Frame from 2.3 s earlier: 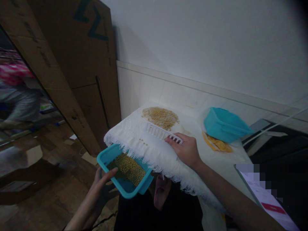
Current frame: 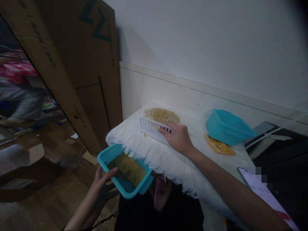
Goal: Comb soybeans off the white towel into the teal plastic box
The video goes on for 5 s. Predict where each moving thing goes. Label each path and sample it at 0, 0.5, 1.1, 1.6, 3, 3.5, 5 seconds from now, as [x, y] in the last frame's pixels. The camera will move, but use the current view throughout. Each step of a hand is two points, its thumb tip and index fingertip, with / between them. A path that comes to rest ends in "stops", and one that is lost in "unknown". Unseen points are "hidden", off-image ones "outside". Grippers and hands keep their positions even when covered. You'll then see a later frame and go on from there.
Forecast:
white slotted plastic comb: [155, 130] [152, 135] [153, 138] [148, 146] [170, 142] [180, 137] [167, 138]
right hand: [160, 129]/[159, 131] [158, 134]/[157, 137] [158, 138]/[157, 141] [155, 147]/[152, 148] [177, 137]/[176, 142] [187, 134]/[185, 140] [174, 133]/[173, 138]

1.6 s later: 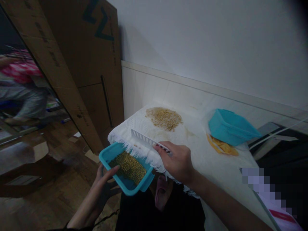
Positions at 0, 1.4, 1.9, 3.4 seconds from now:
white slotted plastic comb: [150, 144] [172, 141] [182, 136] [169, 137]
right hand: [156, 146]/[153, 146] [178, 136]/[178, 141] [189, 133]/[187, 139] [176, 132]/[175, 137]

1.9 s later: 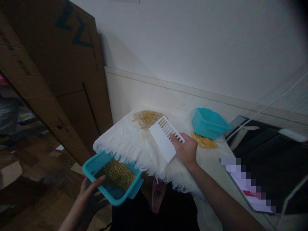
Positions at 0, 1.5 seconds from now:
white slotted plastic comb: [166, 138] [155, 140]
right hand: [172, 134]/[172, 140] [162, 135]/[161, 139]

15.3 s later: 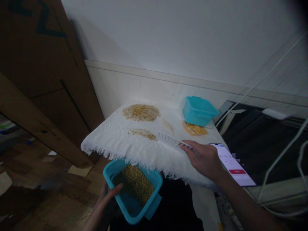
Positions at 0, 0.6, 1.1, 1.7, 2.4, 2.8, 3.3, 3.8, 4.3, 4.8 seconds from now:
white slotted plastic comb: [176, 146] [176, 139] [182, 140] [179, 137] [175, 139] [172, 140] [166, 142] [163, 159] [174, 140] [174, 140]
right hand: [183, 144]/[179, 143] [183, 139]/[180, 136] [187, 136]/[188, 135] [185, 134]/[186, 132] [180, 135]/[181, 134] [177, 135]/[177, 135] [172, 139]/[170, 139] [174, 155]/[170, 155] [181, 138]/[179, 137] [180, 138]/[178, 137]

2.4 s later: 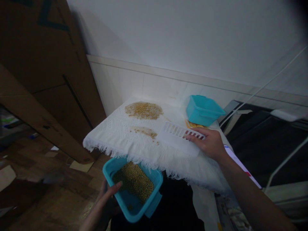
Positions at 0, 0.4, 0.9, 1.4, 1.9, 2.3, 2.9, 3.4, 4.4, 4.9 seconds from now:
white slotted plastic comb: [180, 138] [176, 140] [170, 141] [168, 159] [178, 140] [178, 139] [176, 140] [169, 142] [177, 139] [181, 141]
right hand: [185, 134]/[185, 134] [181, 135]/[181, 134] [176, 138]/[174, 138] [179, 155]/[175, 155] [186, 138]/[184, 136] [184, 138]/[183, 136] [182, 138]/[180, 137] [175, 142]/[172, 142] [183, 137]/[181, 136] [186, 140]/[184, 137]

